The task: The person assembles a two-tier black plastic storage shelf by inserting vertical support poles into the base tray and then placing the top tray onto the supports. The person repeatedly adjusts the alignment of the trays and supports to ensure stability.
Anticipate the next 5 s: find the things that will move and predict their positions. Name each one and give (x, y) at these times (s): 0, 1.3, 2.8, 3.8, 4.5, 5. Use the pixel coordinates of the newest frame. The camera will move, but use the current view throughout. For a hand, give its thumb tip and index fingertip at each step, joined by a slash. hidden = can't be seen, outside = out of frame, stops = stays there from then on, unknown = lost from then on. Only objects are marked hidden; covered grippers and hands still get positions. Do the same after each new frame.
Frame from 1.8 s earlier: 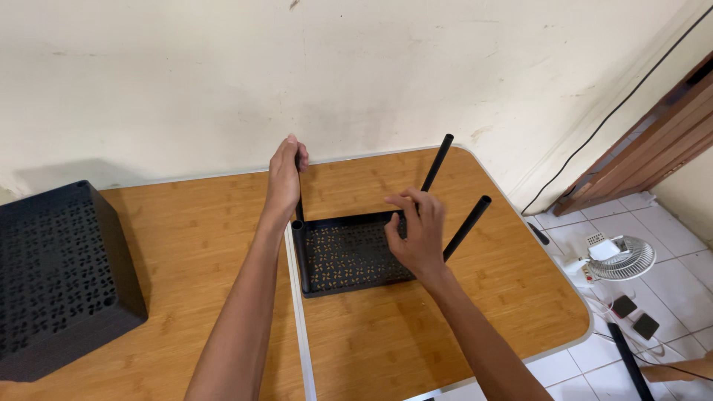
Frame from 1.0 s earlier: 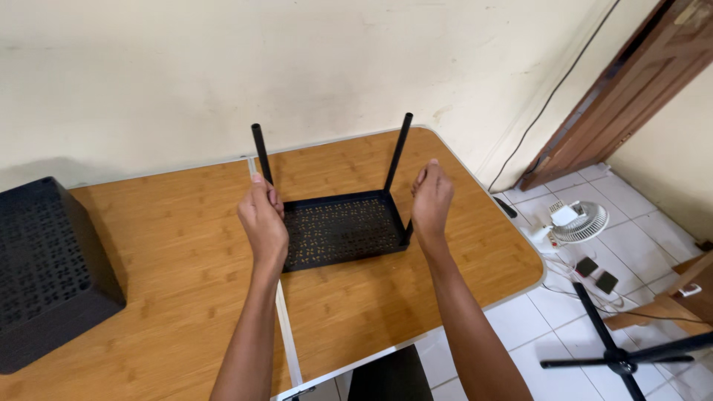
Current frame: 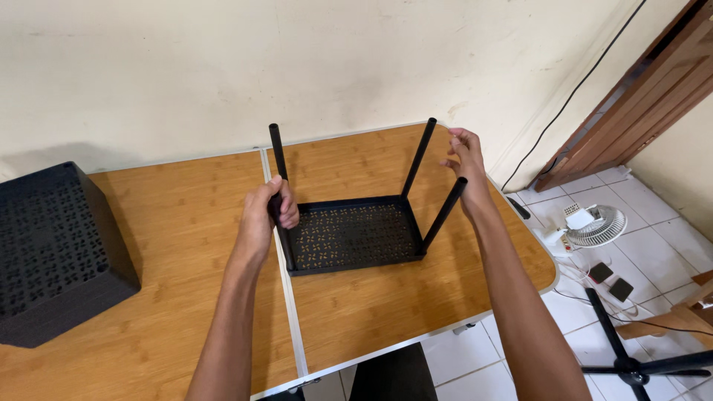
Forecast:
left hand: (274, 176)/(279, 208) (275, 121)/(278, 153) (263, 117)/(272, 149) (264, 181)/(274, 212) (267, 172)/(266, 208) (210, 166)/(244, 169)
right hand: (457, 133)/(447, 130) (428, 118)/(430, 144) (445, 127)/(430, 140) (451, 176)/(434, 197) (448, 165)/(445, 196) (343, 145)/(342, 129)

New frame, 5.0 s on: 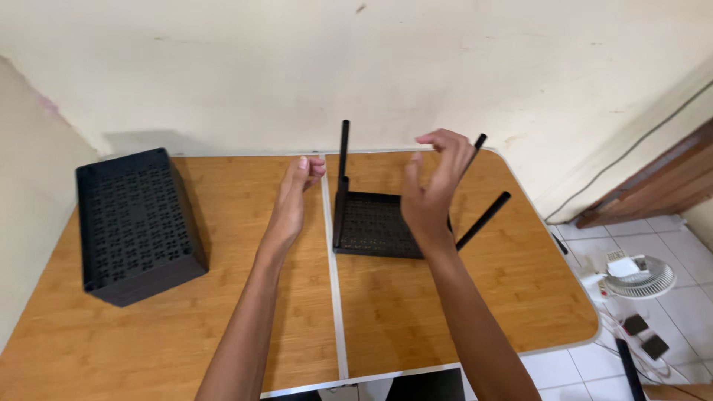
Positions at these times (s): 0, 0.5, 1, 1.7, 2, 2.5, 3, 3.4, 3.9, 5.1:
black perforated plastic tray: (134, 217) (134, 217) (133, 204) (167, 154) (251, 170) (375, 161) (412, 149) (412, 158) stops
left hand: (299, 160)/(322, 166) (108, 213)/(113, 197) (72, 243)/(73, 211) (61, 171)/(39, 129) (138, 118)/(116, 74) (295, 115)/(308, 83) (341, 119)/(348, 85) (345, 134)/(349, 98) (346, 138)/(346, 104) (348, 136)/(325, 130)
right hand: (418, 157)/(421, 143) (172, 201)/(164, 166) (160, 215)/(157, 179) (194, 142)/(183, 116) (278, 134)/(266, 119) (434, 130)/(437, 107) (498, 135)/(500, 113) (497, 146)/(499, 125) (502, 154)/(504, 126) (503, 146)/(505, 125)

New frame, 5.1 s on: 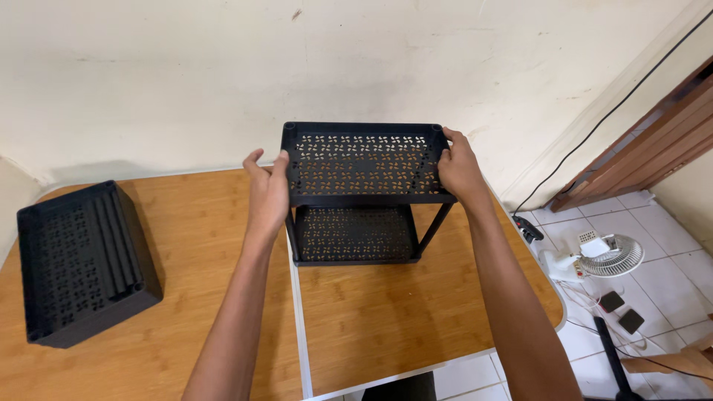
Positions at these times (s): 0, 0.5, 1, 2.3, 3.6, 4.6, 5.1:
left hand: (281, 151)/(260, 146) (267, 169)/(294, 172) (279, 175)/(286, 207) (283, 174)/(264, 159) (304, 107)/(299, 118) (316, 129)/(300, 115) (310, 111)/(305, 97)
right hand: (446, 145)/(447, 123) (446, 146)/(446, 125) (444, 144)/(443, 127) (443, 118)/(443, 112) (428, 124)/(425, 129) (420, 123)/(421, 124) (398, 152)/(414, 126)

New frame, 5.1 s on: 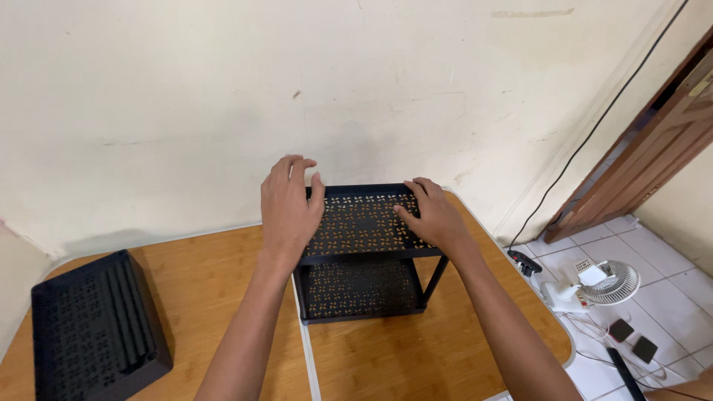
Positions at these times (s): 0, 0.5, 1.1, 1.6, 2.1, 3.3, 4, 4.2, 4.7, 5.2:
left hand: (315, 180)/(309, 167) (315, 200)/(291, 181) (294, 181)/(297, 194) (294, 180)/(295, 196) (293, 185)/(296, 199) (313, 181)/(305, 194) (309, 178)/(304, 186) (313, 177)/(308, 179) (328, 186)/(307, 173) (294, 234)/(287, 239)
right hand: (397, 207)/(409, 182) (421, 185)/(416, 171) (423, 180)/(405, 186) (424, 178)/(409, 175) (388, 183)/(391, 186) (373, 193)/(380, 196) (351, 227)/(355, 188) (352, 225)/(357, 185) (351, 218)/(356, 180) (351, 217)/(357, 179)

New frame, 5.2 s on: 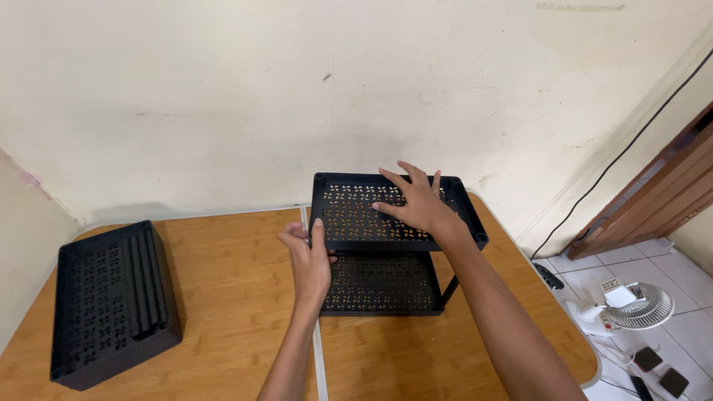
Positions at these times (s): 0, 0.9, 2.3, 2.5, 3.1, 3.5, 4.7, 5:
black perforated plastic tray: (393, 212) (387, 206) (396, 221) (396, 222) (397, 224) (398, 226) (390, 219) (388, 222)
left hand: (315, 218)/(308, 224) (313, 222)/(317, 254) (308, 187)/(305, 191) (316, 182)/(332, 194) (318, 184)/(332, 198) (345, 170)/(334, 190) (344, 167)/(333, 186) (345, 164)/(335, 179)
right hand: (372, 208)/(380, 171) (379, 212)/(392, 193) (352, 207)/(352, 184) (352, 209)/(354, 184) (352, 213)/(356, 184) (349, 216)/(355, 179) (421, 196)/(426, 176) (422, 195)/(434, 180)

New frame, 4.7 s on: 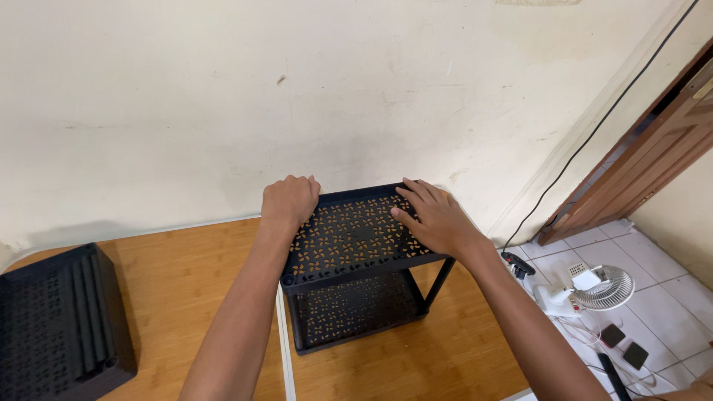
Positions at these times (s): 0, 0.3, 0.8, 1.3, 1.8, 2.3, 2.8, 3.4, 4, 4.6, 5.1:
left hand: (312, 179)/(302, 200) (313, 177)/(303, 192) (319, 199)/(300, 191) (278, 240)/(264, 246) (276, 251)/(284, 283) (277, 248)/(282, 278) (277, 250)/(283, 281) (281, 265)/(287, 297) (314, 159)/(303, 171) (317, 177)/(308, 194) (317, 177)/(307, 192)
right hand: (395, 211)/(400, 187) (396, 209)/(408, 191) (394, 204)/(414, 185) (430, 206)/(426, 184) (463, 246)/(437, 273) (460, 245)/(452, 278) (460, 251)/(446, 278) (400, 187)/(400, 182) (394, 195)/(398, 196) (419, 139)/(423, 141) (394, 186)/(404, 163)

